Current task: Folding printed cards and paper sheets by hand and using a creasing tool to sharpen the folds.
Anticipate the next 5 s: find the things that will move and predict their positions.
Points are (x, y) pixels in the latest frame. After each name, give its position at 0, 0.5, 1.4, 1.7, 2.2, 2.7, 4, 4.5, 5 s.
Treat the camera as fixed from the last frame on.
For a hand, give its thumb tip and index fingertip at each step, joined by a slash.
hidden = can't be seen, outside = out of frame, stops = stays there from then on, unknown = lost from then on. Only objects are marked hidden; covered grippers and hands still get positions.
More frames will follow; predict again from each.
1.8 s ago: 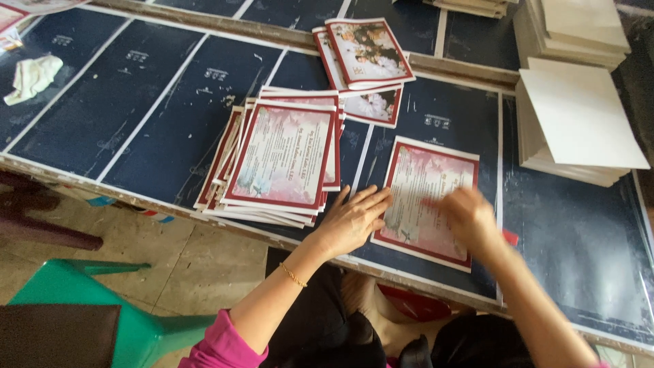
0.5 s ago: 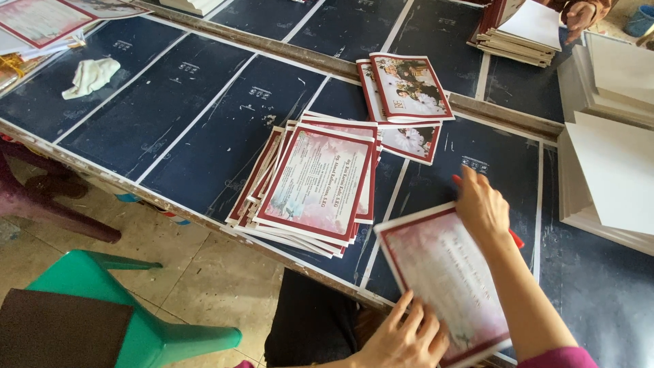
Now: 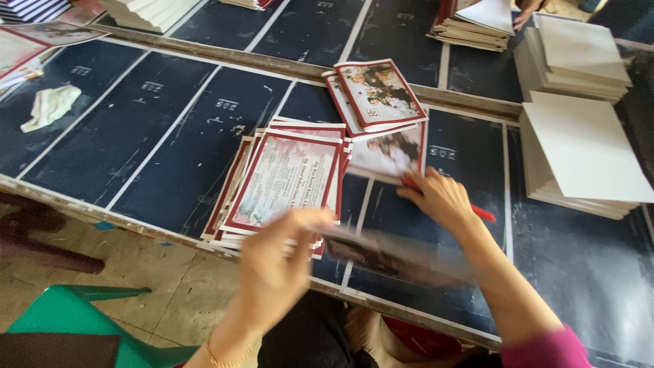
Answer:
red creasing stick: (450, 200) (540, 305) (587, 304) (498, 327) (458, 321) (642, 328) (514, 297) stops
red-bordered printed card: (393, 258) (287, 180) stops
red-bordered printed card: (386, 149) (474, 239) (476, 204) (429, 245) (450, 244) (466, 251) (474, 256) stops
white board sheet: (588, 146) (588, 146) (588, 146) (588, 146) (588, 146) (588, 146) (418, 230) (411, 242) (414, 242)
left hand: (309, 228)/(326, 220) (228, 213)/(250, 202) (386, 253)/(384, 227) (394, 272)/(402, 253) (411, 283)/(419, 261) (358, 268)/(366, 242) (373, 257)/(379, 226) (367, 265)/(372, 231) (377, 288)/(379, 241)
right hand: (405, 195)/(414, 180) (478, 281)/(501, 279) (555, 267)/(547, 251) (466, 306)/(461, 287) (442, 313)/(434, 314) (601, 315)/(602, 313) (462, 287)/(474, 271) (458, 290)/(466, 271) (465, 286)/(461, 266)

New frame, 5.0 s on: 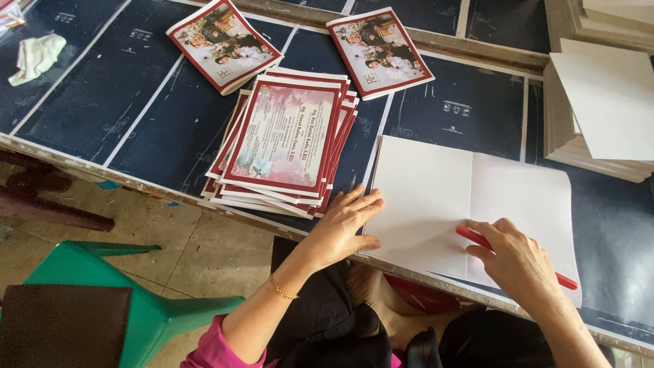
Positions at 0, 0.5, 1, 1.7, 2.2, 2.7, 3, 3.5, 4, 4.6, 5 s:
red creasing stick: (516, 258) (537, 347) (500, 264) (489, 196) (455, 228) (451, 227) (450, 157) (493, 247) (540, 180) stops
red-bordered printed card: (474, 215) (478, 241) (446, 196) (443, 198) (443, 195) (442, 196) (442, 199) (441, 199) (455, 202) (293, 148) (298, 141)
stack of folded red-bordered cards: (281, 144) (281, 144) (281, 144) (281, 144) (281, 144) (281, 144) (281, 144) (281, 144) (281, 144) (277, 148) (291, 123)
white board sheet: (419, 204) (427, 225) hidden hidden hidden hidden hidden hidden hidden hidden hidden
left hand: (379, 248)/(383, 202) (378, 260)/(387, 216) (398, 215)/(399, 168) (397, 233)/(403, 194) (397, 236)/(403, 198) (397, 236)/(400, 202) (396, 234)/(402, 199) (395, 234)/(404, 196) (419, 196)/(404, 148) (245, 118)/(217, 122) (260, 125)/(248, 113)
right hand: (469, 248)/(467, 228) (502, 326)/(507, 345) (449, 252)/(453, 225) (462, 187)/(469, 187) (414, 228)/(422, 200) (412, 223)/(416, 208) (417, 150)/(425, 152) (459, 235)/(458, 242) (502, 146)/(503, 121) (307, 130)/(314, 141) (310, 141)/(327, 135)

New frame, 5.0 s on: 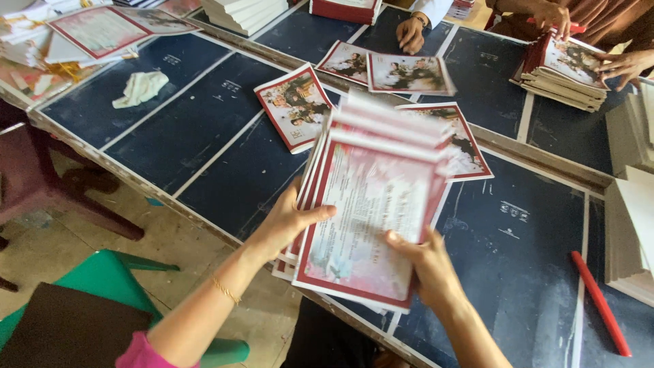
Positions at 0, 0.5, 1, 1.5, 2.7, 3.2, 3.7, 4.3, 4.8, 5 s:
red creasing stick: (600, 303) (600, 303) (600, 303) (600, 303) (600, 303) (600, 303) (590, 302) (576, 301) (452, 353) outside
red-bordered printed card: (366, 220) (443, 257) (446, 272) (444, 275) (351, 26) (362, 21) hidden hidden hidden hidden
red-bordered printed card: (296, 107) (296, 107) (296, 107) (296, 107) (296, 107) (296, 107) (345, 180) (447, 261) (469, 302) (457, 318)
stack of folded red-bordered cards: (366, 204) (438, 219) (444, 247) (443, 254) (355, 37) (368, 32) hidden hidden hidden hidden
left hand: (346, 209)/(331, 189) (381, 245)/(354, 159) (438, 273)/(452, 182) (373, 256)/(348, 167) (341, 43)/(345, 59) (363, 38)/(359, 51) (336, 194)/(347, 174) (458, 336)/(467, 312) (398, 327)/(403, 313) (359, 335)/(366, 339)
right hand: (384, 228)/(397, 221) (489, 271)/(506, 194) (505, 325)/(636, 228) (495, 295)/(553, 222) (438, 245)/(438, 237) (444, 245)/(440, 239) (545, 264)/(569, 254) (577, 311)/(579, 304) (394, 340)/(416, 322) (409, 346)/(406, 342)

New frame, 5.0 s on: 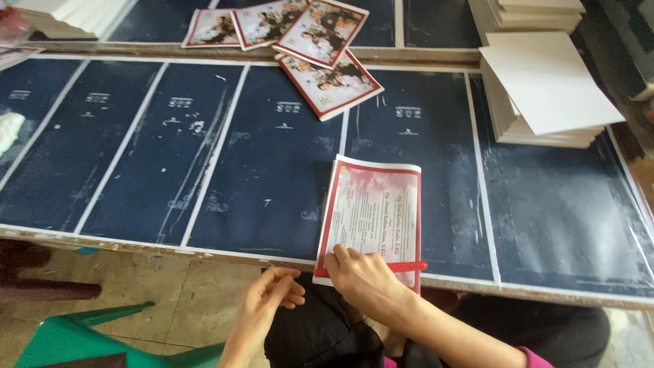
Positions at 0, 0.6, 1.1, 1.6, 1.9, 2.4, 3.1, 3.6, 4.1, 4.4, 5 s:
red creasing stick: (371, 270) (435, 288) (484, 297) (525, 259) (600, 269) (622, 91) (511, 229) (501, 253) (502, 254) (500, 250) (541, 321)
red-bordered printed card: (372, 223) (414, 216) (440, 215) (437, 214) (429, 219) (439, 223) (458, 217) stops
white board sheet: (549, 82) (549, 82) (549, 82) (549, 82) (549, 82) (550, 85) (411, 152) (402, 202) (397, 213) stops
left hand: (291, 275)/(302, 276) (380, 258)/(385, 249) (416, 250)/(417, 234) (398, 243)/(399, 223) (342, 237)/(343, 214) (345, 239)/(352, 228) (368, 211)/(363, 182) (357, 234)/(352, 196) (363, 250)/(362, 205) (363, 256)/(360, 207) (358, 240)/(364, 206)
right hand: (341, 265)/(338, 263) (397, 278)/(413, 288) (444, 290)/(435, 271) (481, 259)/(485, 259) (586, 265)/(592, 269) (583, 114)/(618, 106) (475, 209)/(491, 188) (443, 252)/(453, 239) (443, 252)/(449, 232) (442, 249)/(445, 231) (495, 308)/(490, 291)

